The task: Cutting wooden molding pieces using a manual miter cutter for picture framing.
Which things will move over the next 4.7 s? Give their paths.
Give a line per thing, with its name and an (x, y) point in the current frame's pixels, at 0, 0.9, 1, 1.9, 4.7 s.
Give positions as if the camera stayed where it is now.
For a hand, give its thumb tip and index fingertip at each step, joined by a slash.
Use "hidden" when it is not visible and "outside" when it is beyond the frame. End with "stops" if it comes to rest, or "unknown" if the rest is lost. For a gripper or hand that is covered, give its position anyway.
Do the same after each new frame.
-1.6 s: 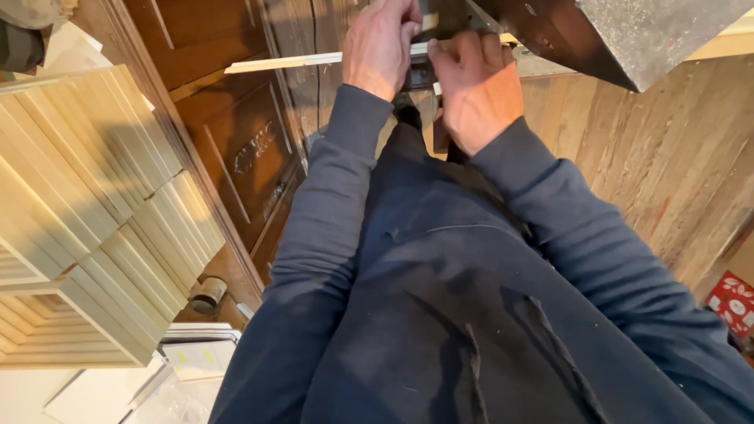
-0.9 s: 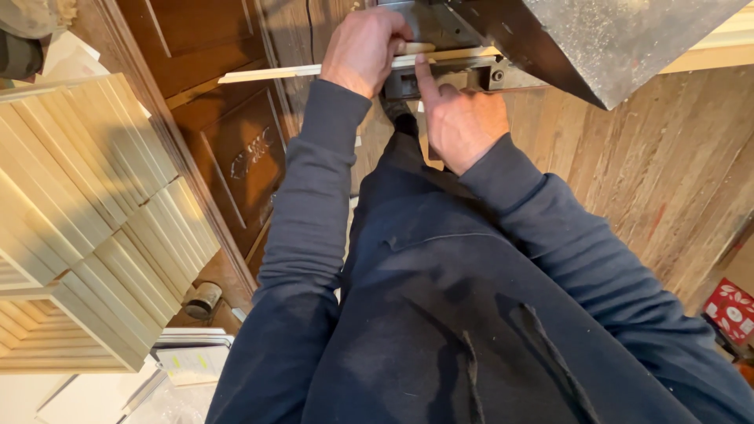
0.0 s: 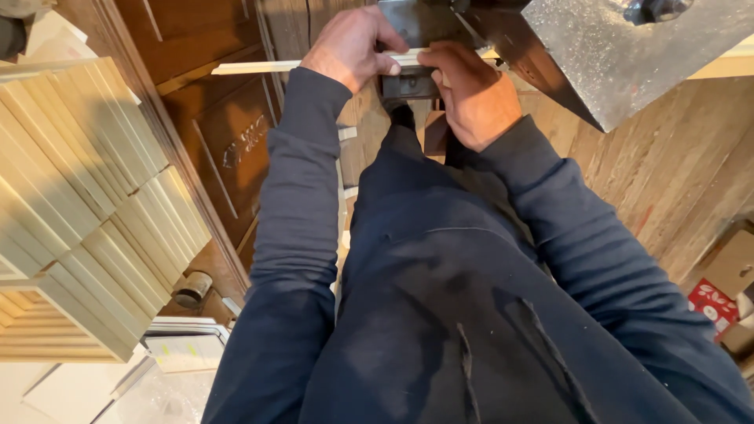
small wooden offcut: hidden hidden (447, 90) (439, 120) hidden
left hand: (396, 67)/(399, 45) (393, 65)/(397, 45) (394, 65)/(398, 47) (395, 72)/(395, 49) (381, 52)/(378, 44)
right hand: (438, 82)/(425, 58) (438, 88)/(423, 61) (443, 109)/(430, 88) (434, 110)/(421, 77) (406, 89)/(394, 76)

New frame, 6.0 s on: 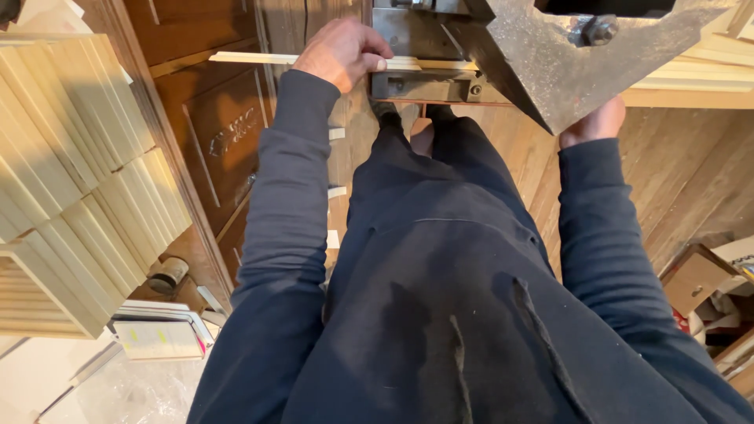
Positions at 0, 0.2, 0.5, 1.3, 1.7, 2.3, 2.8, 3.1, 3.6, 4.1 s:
small wooden offcut: hidden (621, 91) (636, 81) (614, 71) (615, 72) (615, 72) (607, 87) hidden hidden hidden
long pale wooden molding strip: hidden hidden hidden hidden hidden hidden hidden hidden (676, 53) (658, 67)
left hand: (384, 61)/(386, 52) (386, 61)/(388, 51) (399, 59)/(403, 48) (407, 53)/(406, 40) (412, 53)/(414, 41) (412, 54)/(416, 42) (414, 58)/(415, 46) (408, 55)/(413, 42) (409, 57)/(413, 44) (408, 60)/(409, 52)
right hand: (608, 71)/(592, 55) (612, 69)/(599, 55) (622, 64)/(605, 58) (597, 49)/(590, 61) (611, 47)/(591, 67) (613, 52)/(592, 72) (603, 100)/(606, 89) (586, 69)/(586, 58) (527, 71)/(530, 54) (523, 73)/(531, 42)

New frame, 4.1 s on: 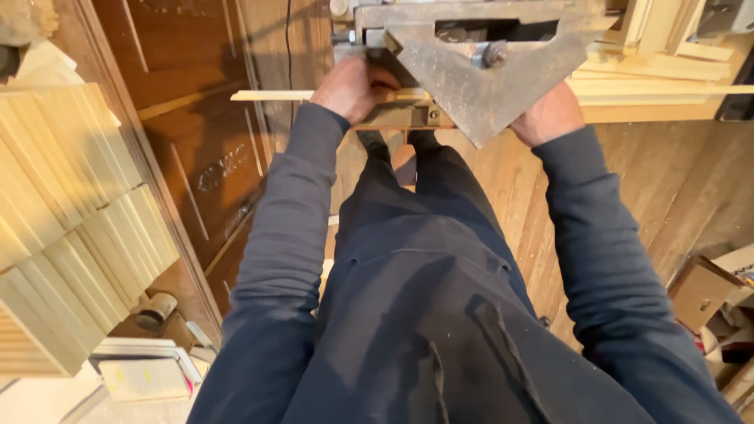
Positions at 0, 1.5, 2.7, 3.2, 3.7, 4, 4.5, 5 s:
long pale wooden molding strip: (613, 91) (607, 88) hidden hidden (558, 67) (565, 61) (567, 61) (574, 65)
left hand: (390, 93)/(391, 86) (387, 90)/(386, 73) (382, 80)/(385, 68) (375, 80)/(377, 68) (385, 78)/(384, 67) (390, 77)/(388, 70) stops
right hand: (494, 100)/(499, 73) (494, 107)/(493, 81) (482, 102)/(475, 73) (476, 92)/(488, 68) (474, 87)/(482, 61) (485, 83)/(494, 50) (495, 81)/(495, 56) (495, 86)/(500, 60)

